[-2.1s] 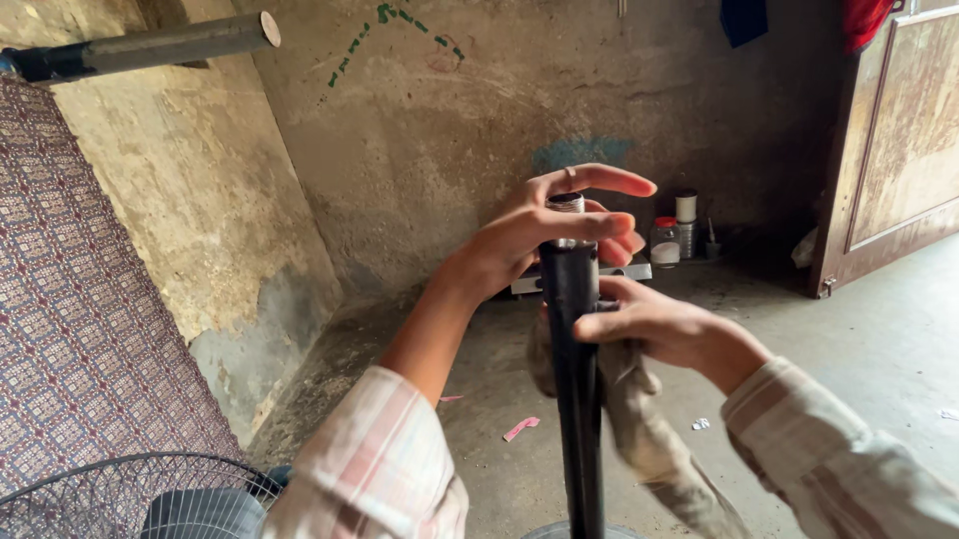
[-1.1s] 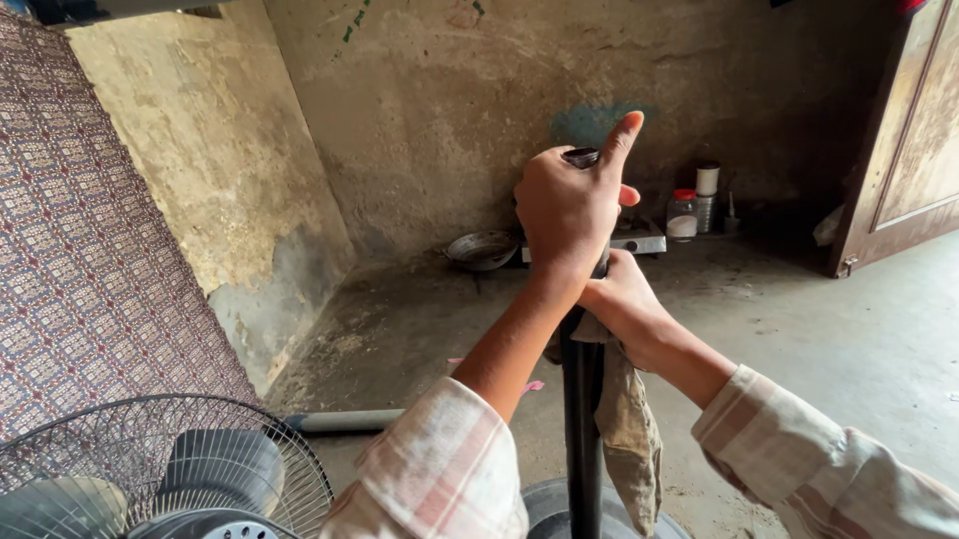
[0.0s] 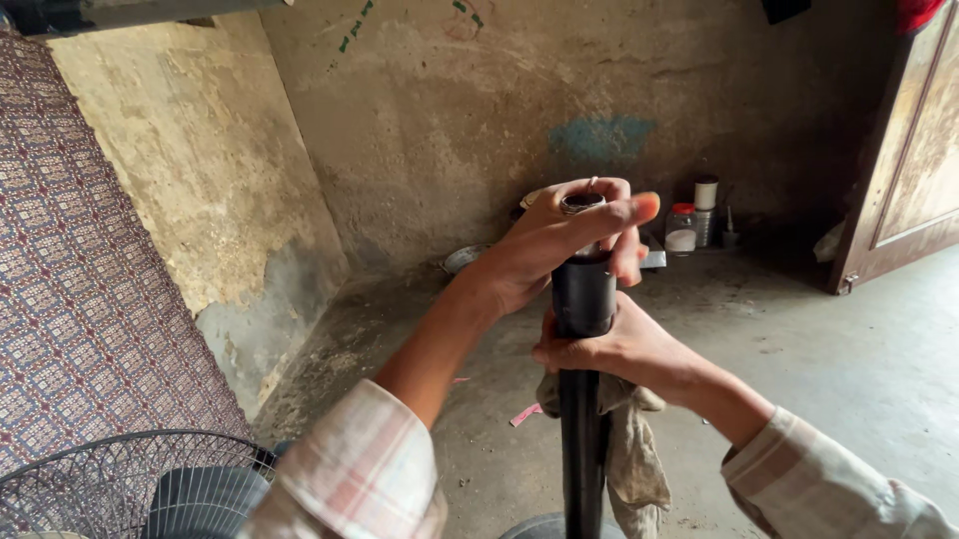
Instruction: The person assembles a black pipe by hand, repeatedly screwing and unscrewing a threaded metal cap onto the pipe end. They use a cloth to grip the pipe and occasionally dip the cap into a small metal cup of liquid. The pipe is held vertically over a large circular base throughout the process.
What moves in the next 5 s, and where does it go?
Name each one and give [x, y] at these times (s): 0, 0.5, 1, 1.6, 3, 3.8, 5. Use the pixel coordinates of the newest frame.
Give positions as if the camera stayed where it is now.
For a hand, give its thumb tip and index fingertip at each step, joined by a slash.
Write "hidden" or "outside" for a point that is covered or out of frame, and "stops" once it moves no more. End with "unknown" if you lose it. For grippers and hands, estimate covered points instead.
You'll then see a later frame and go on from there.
grey-beige cloth: [632, 442] [704, 369] [724, 417] [745, 356] [587, 354] [526, 321] [711, 367]
black stand pipe: [583, 397] [596, 390] [596, 390] [596, 390] outside [551, 486] [555, 454]
threaded metal cap: [584, 217] [566, 236] stops
left hand: [629, 199]/[619, 229] [534, 365]/[527, 362] [670, 364]/[665, 351] [694, 214]/[681, 228] [584, 289]/[562, 247] [606, 300]/[587, 274] [601, 321]/[582, 331]
right hand: [543, 357]/[552, 346] [701, 235]/[680, 223] [690, 264]/[669, 272] [768, 297]/[728, 308] [556, 244]/[589, 203] [527, 221]/[531, 223] [702, 247]/[680, 271]

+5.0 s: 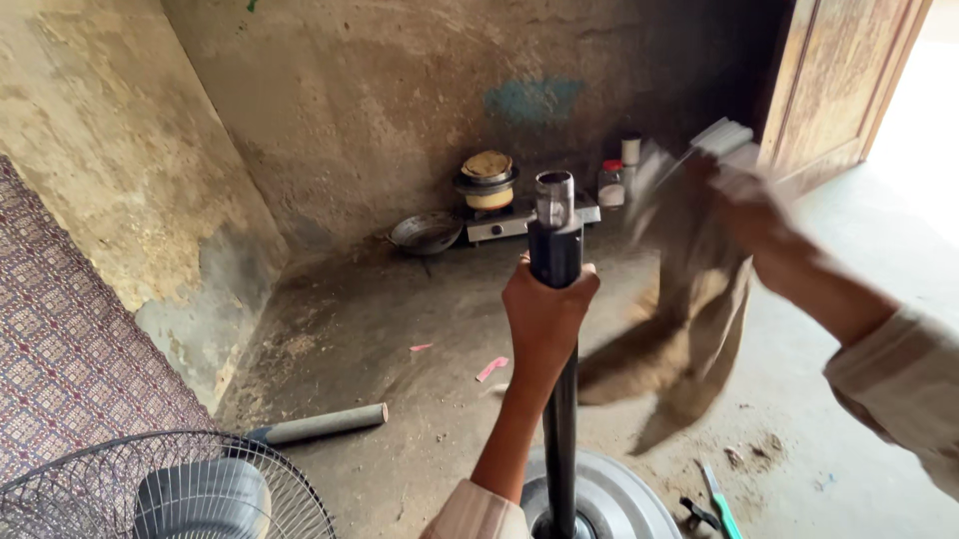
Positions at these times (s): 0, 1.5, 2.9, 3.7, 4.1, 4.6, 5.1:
grey-beige cloth: [692, 292] [619, 375] [601, 502] stops
black stand pipe: [562, 389] [554, 429] [544, 373] [551, 358] [556, 360] [577, 359] [590, 340]
threaded metal cap: [554, 199] [554, 179] [559, 172] [559, 198] [559, 198] [573, 149] [564, 213]
left hand: [587, 267]/[571, 279] [583, 255]/[568, 255] [601, 265]/[586, 262] [594, 277]/[577, 282] [587, 277]/[565, 235] [617, 124]/[605, 131] [617, 127]/[628, 171]
right hand: [668, 192]/[648, 217] [565, 240]/[574, 235] [512, 197]/[533, 211] [610, 62]/[563, 69] [581, 217]/[543, 190] [534, 295]/[540, 293] [570, 313]/[545, 308]

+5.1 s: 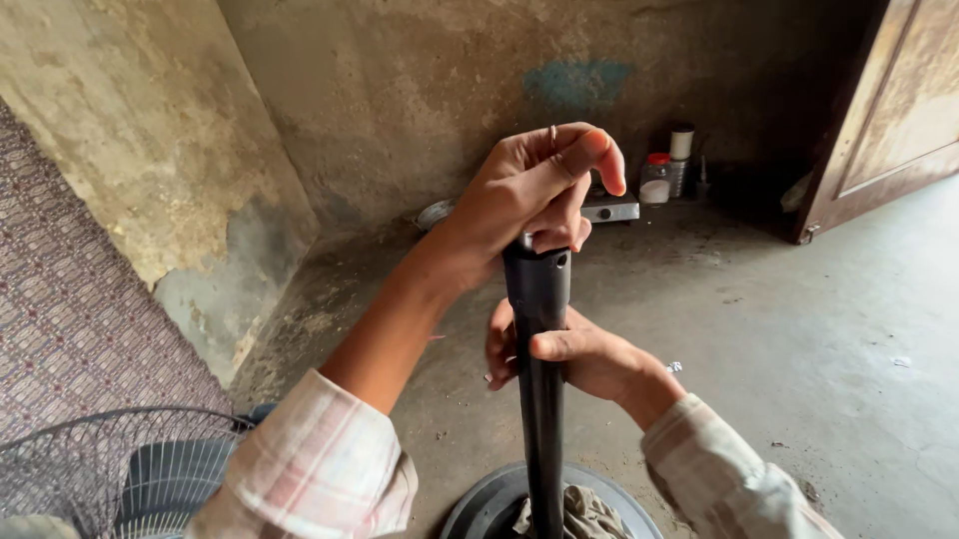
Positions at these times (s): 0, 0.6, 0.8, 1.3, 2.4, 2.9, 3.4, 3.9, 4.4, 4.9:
black stand pipe: [541, 389] [545, 379] [540, 373] [545, 398] [568, 449] [545, 427] [532, 406] [529, 414] [529, 439] [542, 455]
threaded metal cap: [533, 237] [540, 205] [532, 195] [536, 197] hidden [536, 203] [538, 201] [537, 192] [541, 192] [554, 181]
left hand: [594, 143]/[609, 195] [565, 200]/[567, 233] [582, 178]/[574, 216] [593, 177]/[566, 222] [609, 161]/[585, 196] [589, 287]/[551, 286] [590, 326]/[590, 311] [587, 302]/[569, 302] [584, 307]/[570, 304] [589, 270]/[575, 259]
right hand: [532, 350]/[513, 336] [516, 343]/[516, 336] [519, 350]/[513, 341] [508, 334]/[520, 344] [528, 319]/[532, 325] [594, 308]/[602, 237] [467, 226]/[525, 240] [493, 218]/[516, 241] [500, 205]/[511, 236] [521, 182]/[526, 211]

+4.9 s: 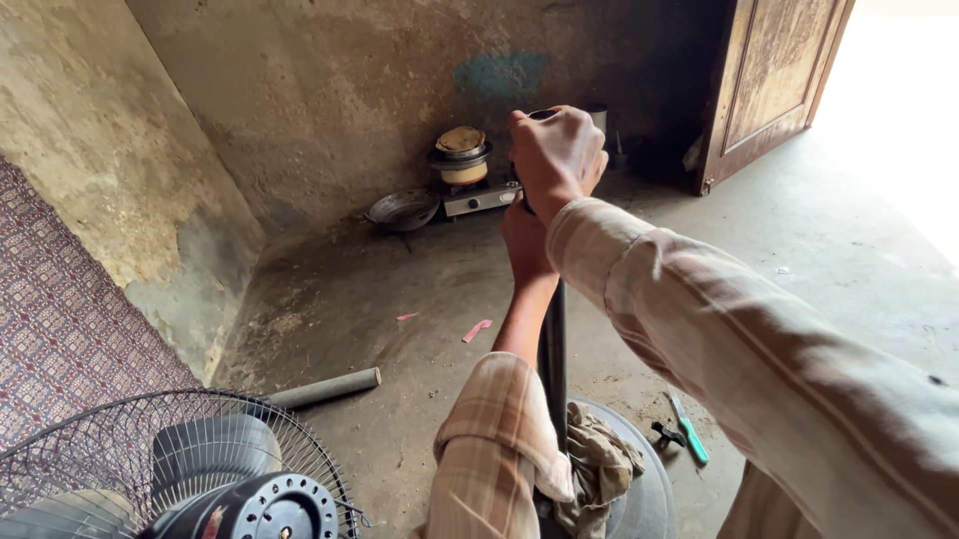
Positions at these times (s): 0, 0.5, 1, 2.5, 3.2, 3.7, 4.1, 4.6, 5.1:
black stand pipe: [553, 344] [546, 327] [539, 278] [546, 276] [554, 284] [557, 273] [557, 284] [562, 285] [557, 300]
left hand: [566, 196]/[552, 193] [575, 211]/[565, 220] [577, 214]/[565, 222] [489, 96]/[476, 127] [539, 89]/[564, 106] [561, 72]/[575, 85] [608, 101]/[616, 104] [585, 91]/[602, 79] [560, 103]/[577, 84]
right hand: [520, 118]/[522, 143] [500, 136]/[508, 147] [490, 132]/[518, 140] [591, 168]/[559, 179] [525, 258]/[531, 236] [519, 229]/[545, 212] [524, 251]/[535, 235] [520, 239]/[532, 237] [523, 241]/[528, 240]

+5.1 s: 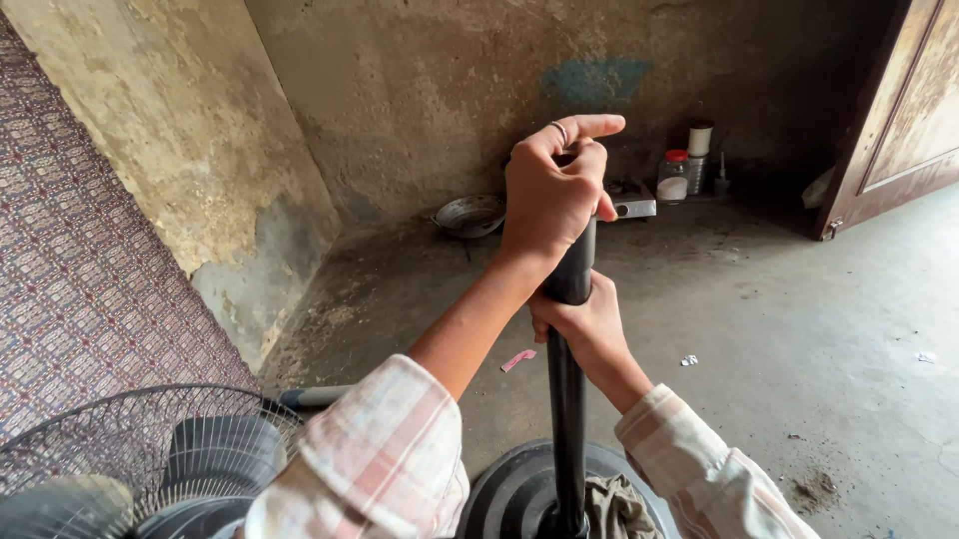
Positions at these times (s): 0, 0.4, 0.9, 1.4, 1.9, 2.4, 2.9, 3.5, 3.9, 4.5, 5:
black knob screw: outside outside outside outside outside outside outside [717, 527] [723, 391] [639, 56] [510, 54]
black stand pipe: [566, 374] [574, 372] [567, 360] [566, 375] [562, 362] [562, 365] [564, 290] [557, 309] [575, 305] [559, 348] [559, 348]
left hand: [591, 148]/[619, 123] [633, 142]/[613, 106] [620, 251]/[597, 270] [617, 253]/[598, 269] [611, 255]/[591, 271] [606, 253]/[596, 254] [599, 285]/[538, 236] [597, 314]/[536, 268] [603, 315]/[541, 255] [483, 186]/[562, 186] [486, 156]/[575, 168]
right hand: [534, 300]/[542, 299] [538, 302]/[543, 289] [581, 23]/outside [457, 116]/[482, 73] [571, 75]/[557, 87] [610, 245]/[605, 268] [740, 445]/[743, 447] outside [743, 382]/[742, 401] outside/[729, 26] [607, 9]/outside

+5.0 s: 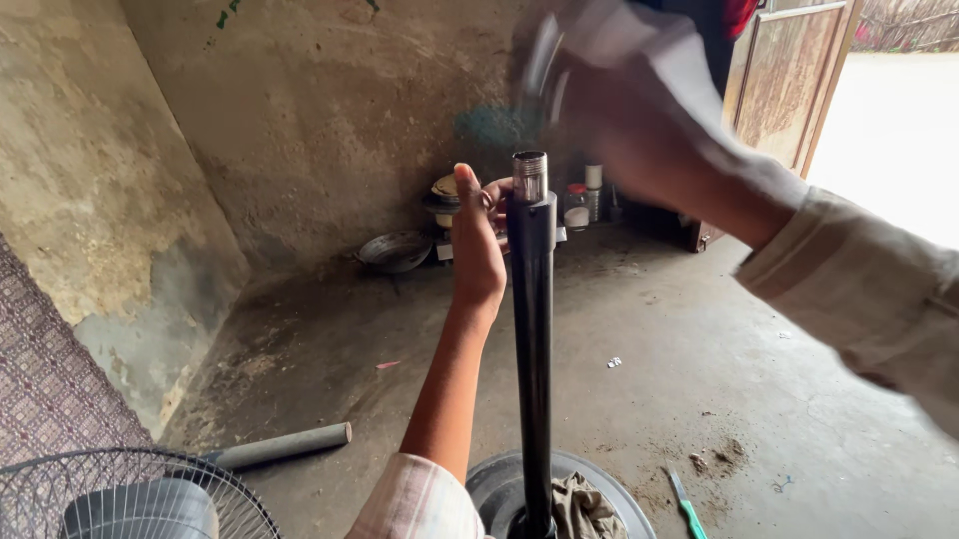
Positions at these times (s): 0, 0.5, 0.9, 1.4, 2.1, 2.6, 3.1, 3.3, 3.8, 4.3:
black knob screw: [539, 63] [541, 67] [550, 54] [653, 260] [708, 473] [704, 476] [704, 476] hidden hidden hidden
threaded metal cap: [529, 177] [529, 177] [529, 177] [529, 177] [529, 177] [529, 177] [529, 177] [529, 177] [529, 177] [548, 156]
left hand: [465, 172]/[535, 184] [454, 175]/[531, 190] [453, 174]/[523, 183] [460, 197]/[482, 206] [568, 352]/[584, 381] [559, 356]/[570, 371] [471, 243]/[493, 244] [483, 181]/[522, 186] [475, 139]/[506, 140] [612, 146]/[631, 131]
right hand: [570, 48]/[548, 42] [565, 45]/[536, 32] [577, 78]/[549, 49] [651, 280]/[644, 259] [703, 479]/[711, 473] [647, 409]/[650, 423] [642, 263]/[594, 307] [638, 225]/[587, 269] [603, 192]/[601, 201] [517, 299]/[522, 288]

